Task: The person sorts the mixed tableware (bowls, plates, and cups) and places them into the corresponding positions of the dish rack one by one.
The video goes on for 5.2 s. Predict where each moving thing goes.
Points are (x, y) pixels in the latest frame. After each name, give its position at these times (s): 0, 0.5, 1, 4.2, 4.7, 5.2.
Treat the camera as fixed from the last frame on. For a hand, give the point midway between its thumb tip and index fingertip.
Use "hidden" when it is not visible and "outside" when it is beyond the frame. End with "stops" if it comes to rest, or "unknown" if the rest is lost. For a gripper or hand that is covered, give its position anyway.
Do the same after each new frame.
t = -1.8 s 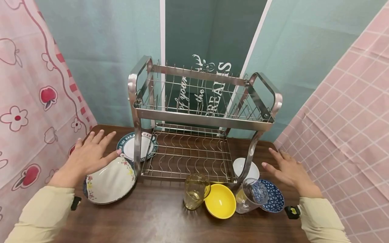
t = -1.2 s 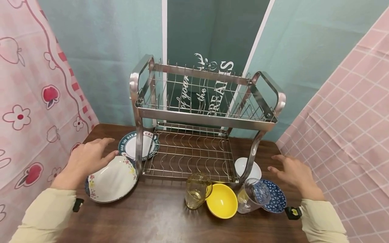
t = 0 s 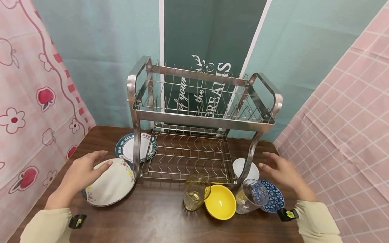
left hand: (110, 158) (102, 167) (94, 176) unknown
right hand: (267, 160) (263, 156) (259, 154) (255, 158) stops

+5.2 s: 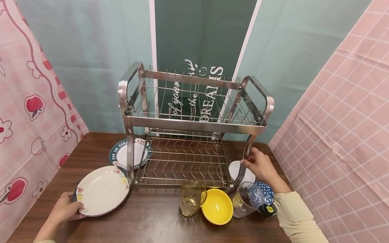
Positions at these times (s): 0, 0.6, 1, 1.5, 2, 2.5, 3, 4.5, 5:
white floral plate with blue edge: (102, 191) (100, 192) (95, 190) (90, 183) (90, 177) (84, 176) (82, 172) (63, 147) (46, 132)
left hand: (77, 204) (74, 205) (69, 206) (75, 200) (67, 197) (69, 190) (66, 185) (44, 166) (31, 155)

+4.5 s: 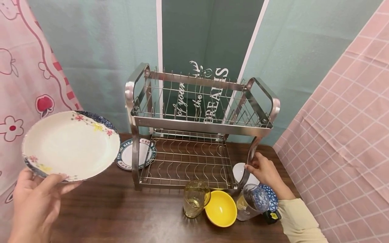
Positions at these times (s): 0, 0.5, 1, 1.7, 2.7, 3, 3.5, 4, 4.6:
white floral plate with blue edge: (71, 146) (56, 131) (50, 123) (50, 104) (62, 75) (75, 72) (79, 62) (91, 53) (115, 59)
left hand: (53, 164) (42, 153) (36, 147) (37, 135) (61, 109) (74, 107) (80, 97) (87, 87) (109, 81)

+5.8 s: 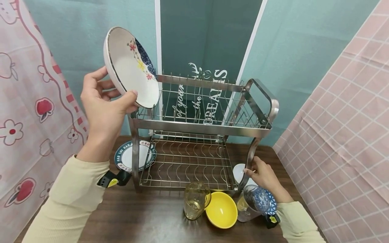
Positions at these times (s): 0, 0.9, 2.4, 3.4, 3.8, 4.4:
white floral plate with blue edge: (132, 68) (140, 71) (146, 78) (148, 74) (148, 79) (149, 82)
left hand: (124, 78) (130, 72) (135, 67) (143, 57) (144, 61) (145, 66)

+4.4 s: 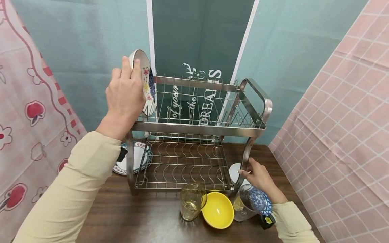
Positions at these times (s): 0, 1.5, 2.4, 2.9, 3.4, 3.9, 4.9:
left hand: (138, 67) (133, 90) (112, 105) (102, 127) (101, 147) (104, 161) (105, 173)

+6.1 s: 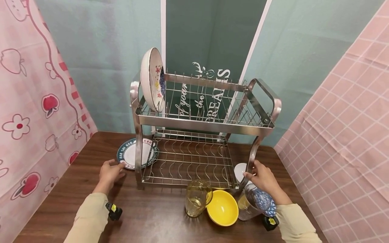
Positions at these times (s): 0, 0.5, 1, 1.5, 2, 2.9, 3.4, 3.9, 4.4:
white plate with teal lettered rim: (138, 154) (138, 154) (137, 154) (137, 156) (136, 156) (131, 156) (125, 156) (123, 152) (116, 147)
left hand: (119, 164) (120, 164) (122, 167) (123, 169) (121, 169) (116, 166) (111, 166) (107, 164) (100, 160)

